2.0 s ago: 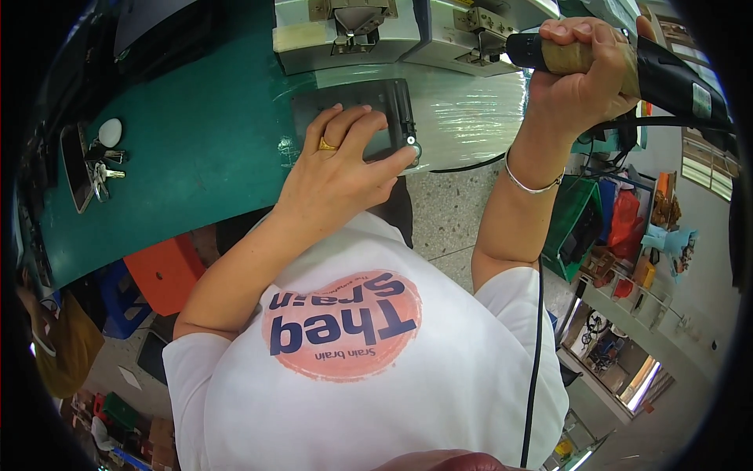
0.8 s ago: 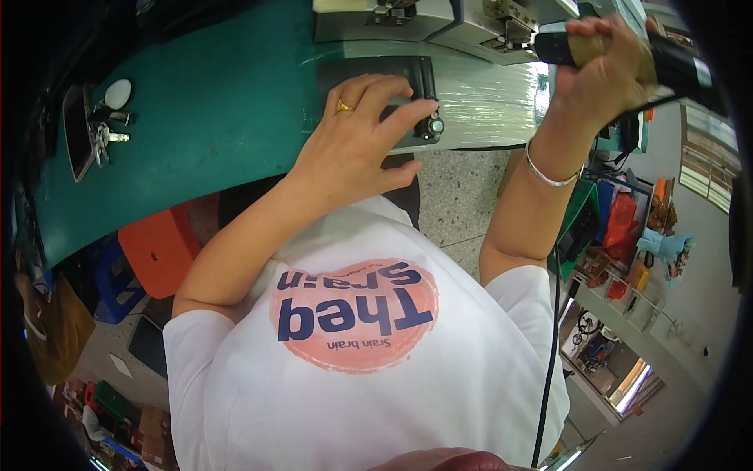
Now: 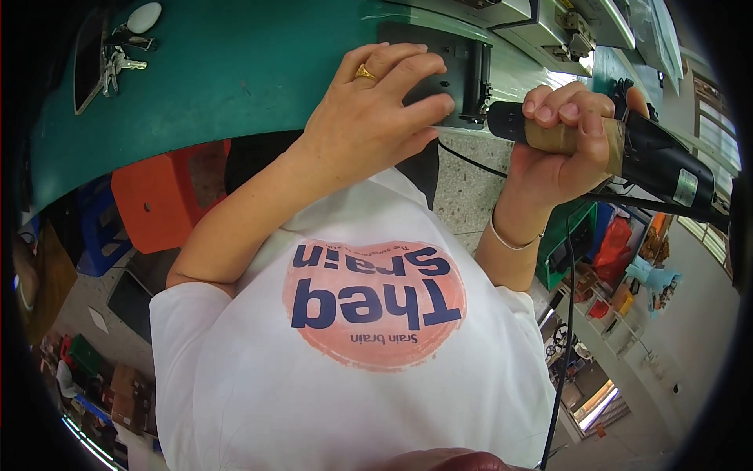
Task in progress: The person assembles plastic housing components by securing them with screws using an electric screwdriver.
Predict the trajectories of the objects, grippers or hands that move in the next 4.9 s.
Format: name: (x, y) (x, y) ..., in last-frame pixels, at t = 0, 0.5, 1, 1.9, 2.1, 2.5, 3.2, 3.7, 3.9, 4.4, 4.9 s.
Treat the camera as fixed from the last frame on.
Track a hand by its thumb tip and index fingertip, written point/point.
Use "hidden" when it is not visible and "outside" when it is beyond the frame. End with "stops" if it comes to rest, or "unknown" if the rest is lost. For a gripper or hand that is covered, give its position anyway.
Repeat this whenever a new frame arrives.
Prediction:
black electric screwdriver with taped grip: (606, 144) (594, 145) (593, 142) (590, 142) (588, 139) (588, 139) (586, 128) (587, 129) (584, 119) (581, 148) (578, 126)
left hand: (425, 127)/(437, 111) (431, 115)/(432, 106) (428, 115)/(434, 100) (430, 112)/(433, 108) (429, 113)/(432, 109) (428, 114)/(433, 111) (429, 112)/(432, 110) stops
right hand: (593, 116)/(608, 83) (579, 114)/(617, 84) (575, 114)/(617, 83) (574, 114)/(607, 83) (571, 111)/(606, 82) (570, 107)/(591, 81) (555, 102)/(611, 58) (556, 105)/(615, 67) (530, 84)/(594, 49) (531, 108)/(600, 91) (512, 97)/(570, 70)

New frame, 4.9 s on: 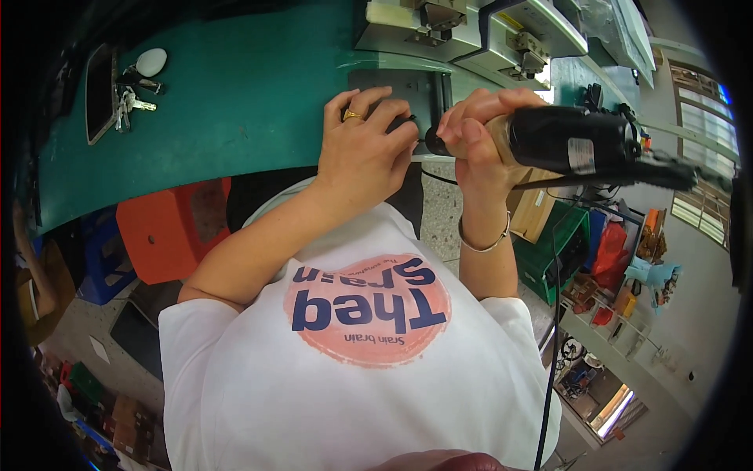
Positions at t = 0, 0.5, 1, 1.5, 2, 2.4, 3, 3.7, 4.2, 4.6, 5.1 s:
black electric screwdriver with taped grip: (524, 138) (645, 126) (632, 99) (627, 82) (636, 116) (533, 143) (520, 132) (511, 140) (507, 160) (510, 153) (562, 158)
left hand: (405, 143)/(407, 138) (397, 145)/(398, 144) (394, 146)/(395, 144) (396, 149)/(396, 143) (396, 155)/(406, 114) (401, 153)/(408, 108) (404, 153)/(412, 108) (405, 157)/(412, 114) (408, 154)/(412, 110) (408, 153)/(413, 111) (402, 148)/(411, 111)
right hand: (462, 123)/(511, 88) (640, 99)/(663, 89) (621, 71)/(648, 59) (616, 47)/(641, 41) (625, 85)/(646, 71) (499, 115)/(550, 67) (474, 110)/(527, 61) (454, 113)/(511, 89) (443, 131)/(531, 84) (460, 128)/(527, 102) (536, 136)/(586, 98)

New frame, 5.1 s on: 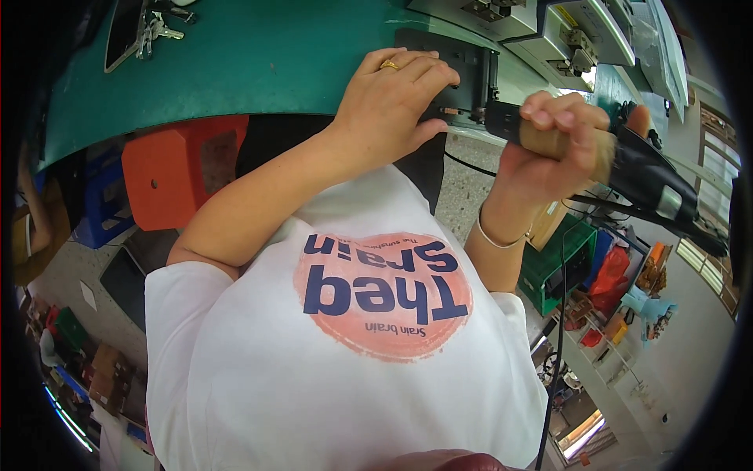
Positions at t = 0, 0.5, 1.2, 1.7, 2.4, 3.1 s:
black electric screwdriver with taped grip: (602, 155) (607, 180) (628, 208) (592, 141) (615, 170) (574, 154)
black plastic housing panel: (445, 78) (441, 81) (438, 66) (371, 7) (414, 90) hidden
left hand: (436, 120)/(452, 82) (417, 118)/(453, 60) (423, 114)/(411, 45) (355, 50)/(381, 3) (389, 151)/(413, 86) unknown
right hand: (582, 126)/(632, 103) (603, 165)/(639, 135) (642, 214)/(666, 186) (569, 115)/(603, 99) (599, 163)/(640, 119) (548, 144)/(598, 93)

